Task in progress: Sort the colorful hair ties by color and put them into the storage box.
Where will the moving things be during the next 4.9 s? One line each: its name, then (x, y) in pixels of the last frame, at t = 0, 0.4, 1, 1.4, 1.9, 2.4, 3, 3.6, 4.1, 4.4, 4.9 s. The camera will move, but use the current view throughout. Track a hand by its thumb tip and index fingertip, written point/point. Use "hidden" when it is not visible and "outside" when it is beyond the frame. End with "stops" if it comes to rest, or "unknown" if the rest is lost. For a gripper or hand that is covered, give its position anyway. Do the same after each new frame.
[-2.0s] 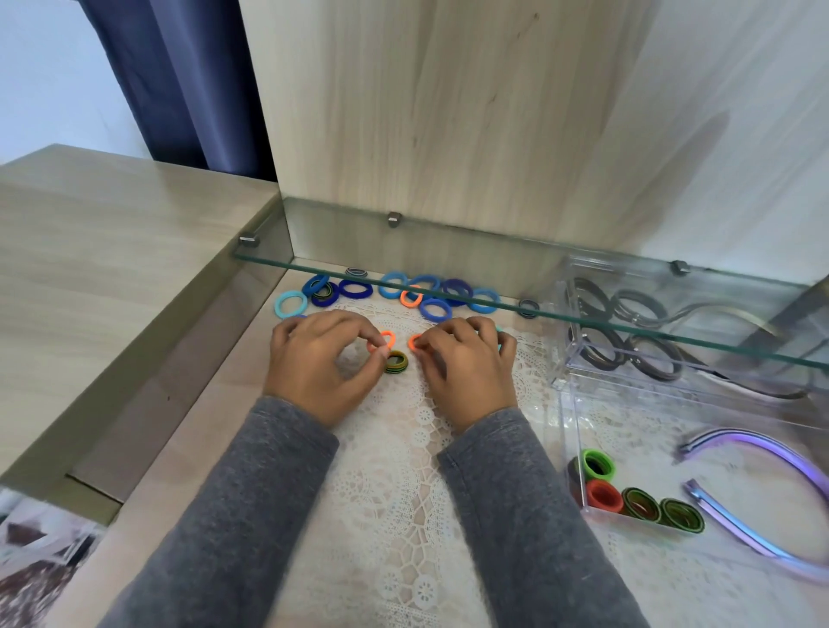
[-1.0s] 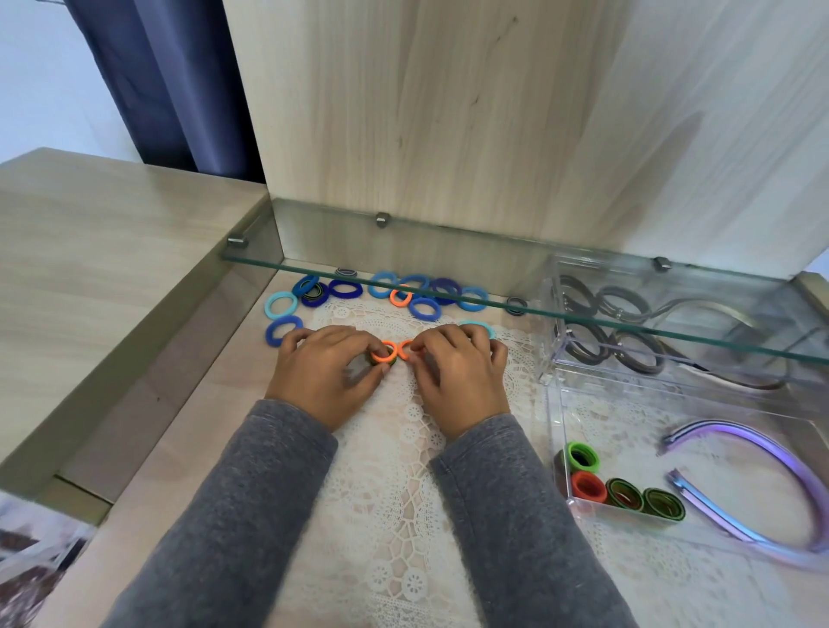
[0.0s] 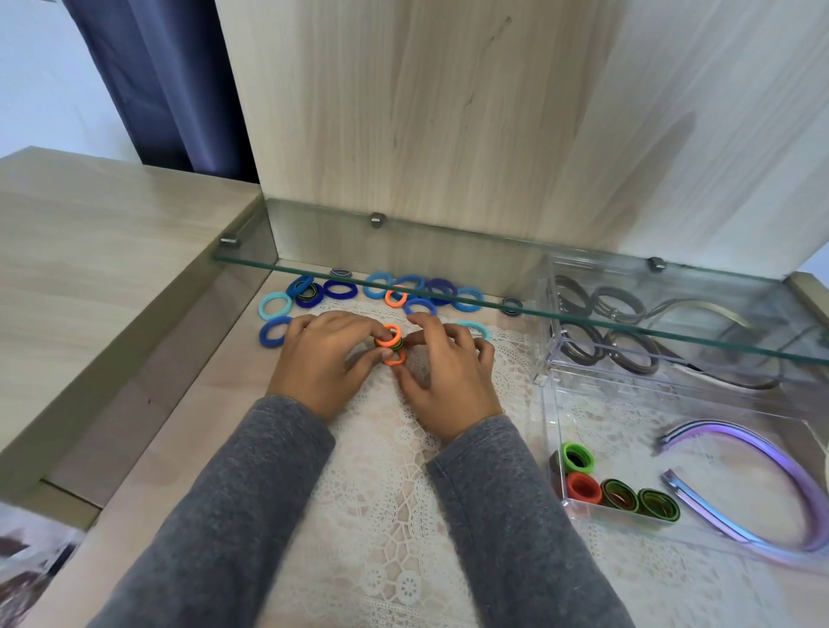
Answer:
small orange hair tie: (389, 335) (395, 344) (391, 347) (395, 358) (415, 403) (437, 424) (504, 422) (634, 441) (613, 445) (607, 444) (614, 471)
small orange hair tie: (395, 359) hidden hidden hidden (406, 418) (426, 443) (490, 442) (615, 459) (601, 465) hidden hidden
green striped hair tie: (395, 347) (399, 354) (391, 357) (395, 368) (409, 413) (431, 437) (497, 438) (628, 456) (610, 459) (605, 458) hidden
left hand: (385, 353)/(387, 336) (387, 361)/(394, 344) (351, 339)/(377, 320) (347, 345)/(374, 324) (354, 388)/(390, 369) (391, 428)/(426, 398) (446, 429)/(495, 386) (587, 446)/(629, 413) (590, 440)/(612, 406) (589, 443)/(611, 415) (587, 442)/(610, 421)
right hand: (393, 355)/(408, 309) (395, 360)/(409, 306) (392, 366)/(391, 353) (403, 371)/(392, 351) (418, 405)/(405, 396) (432, 430)/(424, 415) (493, 435)/(487, 413) (617, 458)/(610, 435) (607, 454)/(592, 436) (603, 456)/(586, 436) (646, 466)/(587, 453)

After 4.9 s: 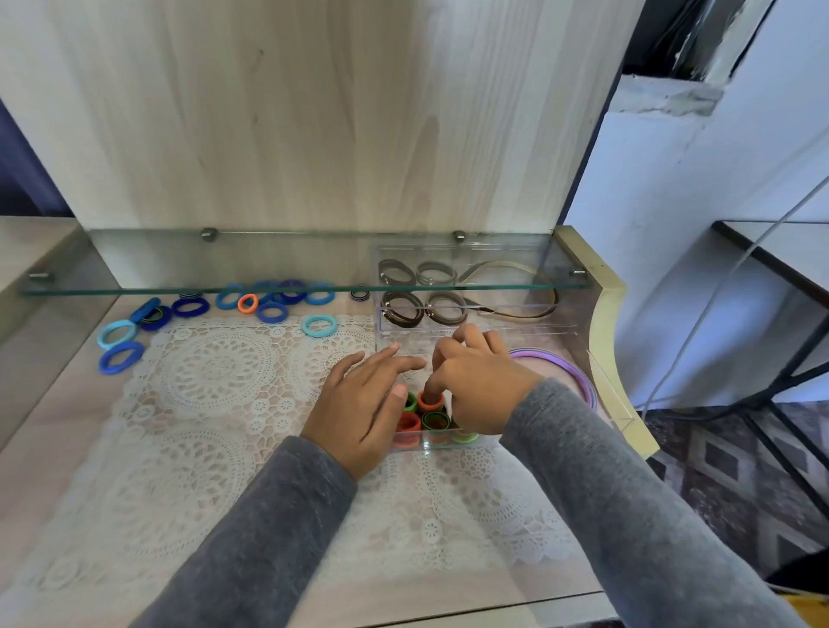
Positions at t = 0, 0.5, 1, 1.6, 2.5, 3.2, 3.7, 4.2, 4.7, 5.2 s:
left hand: (396, 381)/(422, 363) (406, 393)/(423, 397) (406, 395)/(423, 389) (410, 388)/(426, 391) (386, 372)/(406, 384) (386, 372)/(403, 384) (320, 363)/(326, 346) (234, 383)/(222, 341) (205, 358)/(177, 326) (156, 331)/(144, 309)
right hand: (451, 390)/(414, 394) (453, 392)/(427, 400) (475, 369)/(438, 382) (459, 376)/(446, 391) (447, 381)/(427, 384) (445, 380)/(425, 386) (395, 358)/(382, 342) (270, 369)/(284, 328) (272, 348)/(306, 308) (324, 300)/(353, 293)

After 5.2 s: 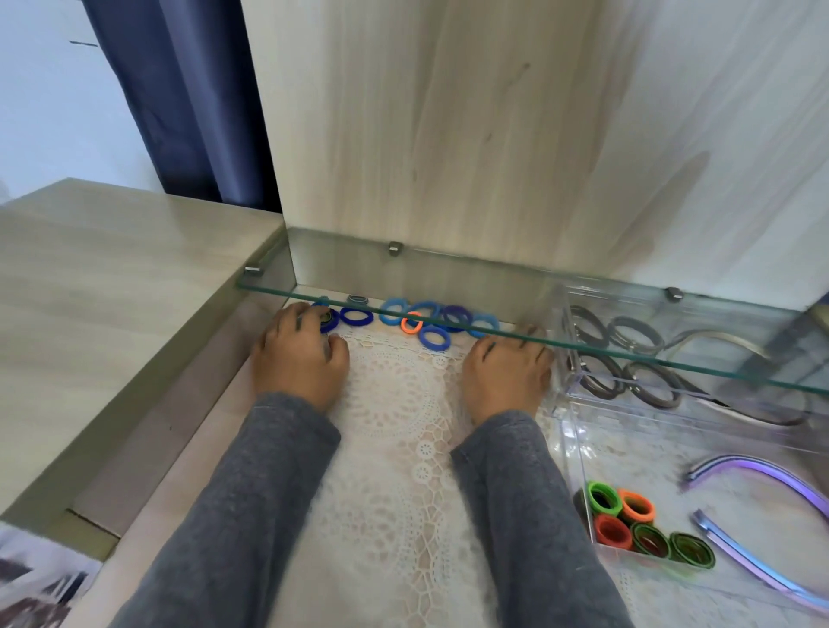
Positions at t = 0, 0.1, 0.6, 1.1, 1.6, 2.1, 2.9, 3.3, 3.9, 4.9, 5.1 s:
dark green striped hair tie: (325, 317) (325, 317) (325, 317) (325, 317) (329, 318) (332, 320) (369, 339) (379, 358) stops
small orange hair tie: (412, 324) (412, 324) (412, 324) (412, 324) (412, 324) (410, 319) (412, 321) (413, 342) (390, 351) (380, 363) (380, 363)
left hand: (328, 337)/(319, 312) (325, 331)/(320, 309) (321, 316)/(313, 309) (306, 314)/(317, 299) (313, 324)/(330, 316) (312, 325)/(326, 318) (365, 349)/(365, 344) (371, 368)/(374, 362) (350, 342)/(362, 331) (359, 305)/(357, 297) (358, 304)/(358, 302)
right hand: (494, 338)/(521, 334) (494, 340)/(499, 352) (497, 352)/(508, 340) (501, 342)/(509, 342) (451, 332)/(446, 322) (406, 342)/(401, 336) (419, 323)/(416, 324) (413, 350)/(421, 349) (389, 353)/(395, 347) (396, 345)/(410, 333) (398, 344)/(412, 332)

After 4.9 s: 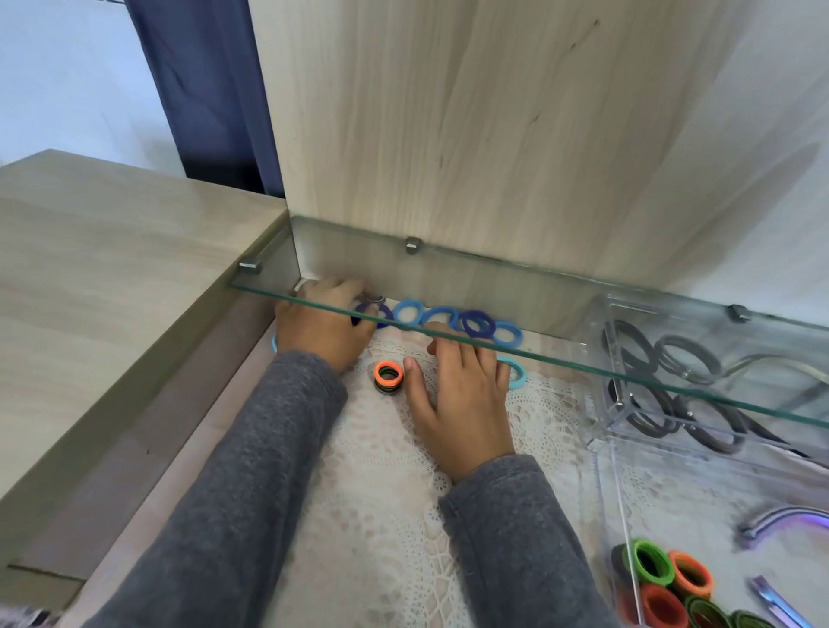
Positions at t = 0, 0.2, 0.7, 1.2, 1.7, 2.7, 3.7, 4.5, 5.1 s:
dark purple striped hair tie: (387, 386) (387, 386) hidden hidden hidden hidden (391, 398) (439, 492) (523, 520)
small orange hair tie: (387, 373) (387, 373) (387, 373) (387, 373) (387, 373) (387, 373) (390, 386) (438, 470) (471, 504)
dark purple striped hair tie: (370, 298) (373, 296) (389, 357) (392, 372) (387, 376) (392, 373) (395, 382) (446, 474) (484, 512)
left hand: (370, 307)/(368, 297) (368, 306)/(369, 303) (382, 371)/(386, 361) (385, 389)/(391, 377) (336, 357)/(335, 314) (342, 358)/(340, 314) (336, 367)/(362, 326) (385, 448)/(421, 425) (455, 535)/(497, 482)
right hand: (410, 359)/(427, 343) (412, 358)/(428, 342) (422, 360)/(432, 349) (422, 364)/(431, 345) (396, 399)/(388, 376) (389, 390)/(393, 357) (388, 401)/(391, 379) (432, 482)/(433, 458) (466, 523)/(470, 495)

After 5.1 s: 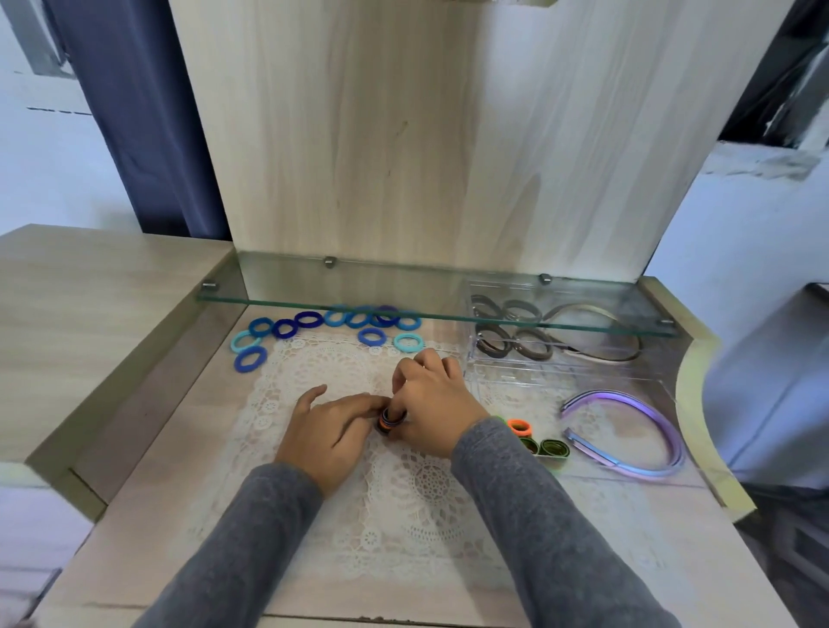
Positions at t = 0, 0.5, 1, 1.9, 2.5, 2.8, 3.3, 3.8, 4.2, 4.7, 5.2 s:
dark purple striped hair tie: (410, 408) (456, 406) (531, 408) hidden hidden hidden hidden hidden hidden hidden hidden
small orange hair tie: (386, 422) (460, 400) (536, 401) hidden hidden hidden hidden hidden hidden hidden hidden
dark purple striped hair tie: (390, 416) (465, 390) (540, 393) (547, 426) stops
left hand: (362, 411)/(397, 396) (430, 385)/(467, 373) (514, 383)/(541, 379) (509, 405)/(540, 401) (507, 429)/(546, 423) (507, 430)/(546, 426) (533, 431)/(528, 408) (543, 460)/(521, 415) (542, 459)/(521, 419) (476, 392)/(478, 377) (381, 383)/(368, 354)
right hand: (378, 423)/(382, 411) (454, 408)/(452, 394) (530, 412)/(527, 397) (558, 420)/(532, 416) (566, 423)/(537, 425) (573, 421)/(531, 424) (581, 408)/(559, 411) (574, 411)/(547, 413) (562, 416)/(533, 412) (563, 401)/(532, 379) (415, 375)/(419, 345)

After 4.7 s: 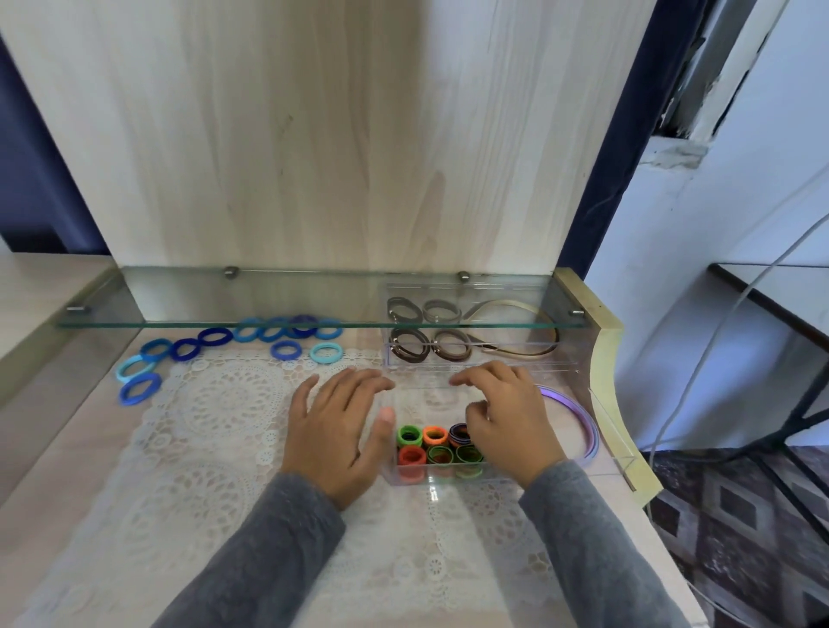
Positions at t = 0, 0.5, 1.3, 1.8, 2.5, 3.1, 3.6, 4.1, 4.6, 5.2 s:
royal blue hair tie: hidden hidden (149, 384) (192, 389) (261, 397) stops
turquoise hair tie: (326, 352) (326, 352) (326, 352) (319, 367) (259, 388) stops
teal blue hair tie: (157, 348) (157, 348) (157, 348) (157, 348) (157, 348) (159, 351) (238, 364) (264, 385) stops
left hand: (384, 405)/(392, 386) (282, 405)/(274, 372) (157, 403)/(143, 385) (184, 405)/(189, 398) (168, 369)/(161, 352) (153, 362)/(153, 353) (225, 381)/(230, 372) (250, 404)/(254, 393) (220, 384)/(227, 362) (227, 388)/(208, 354)
right hand: (478, 404)/(449, 382) (316, 392)/(324, 358) (309, 380)/(328, 344) (323, 377)/(327, 370) (266, 396)/(263, 392) (314, 378)/(320, 353) (312, 376)/(318, 349) (311, 377)/(318, 351) (310, 381)/(309, 347) (291, 396)/(268, 385)

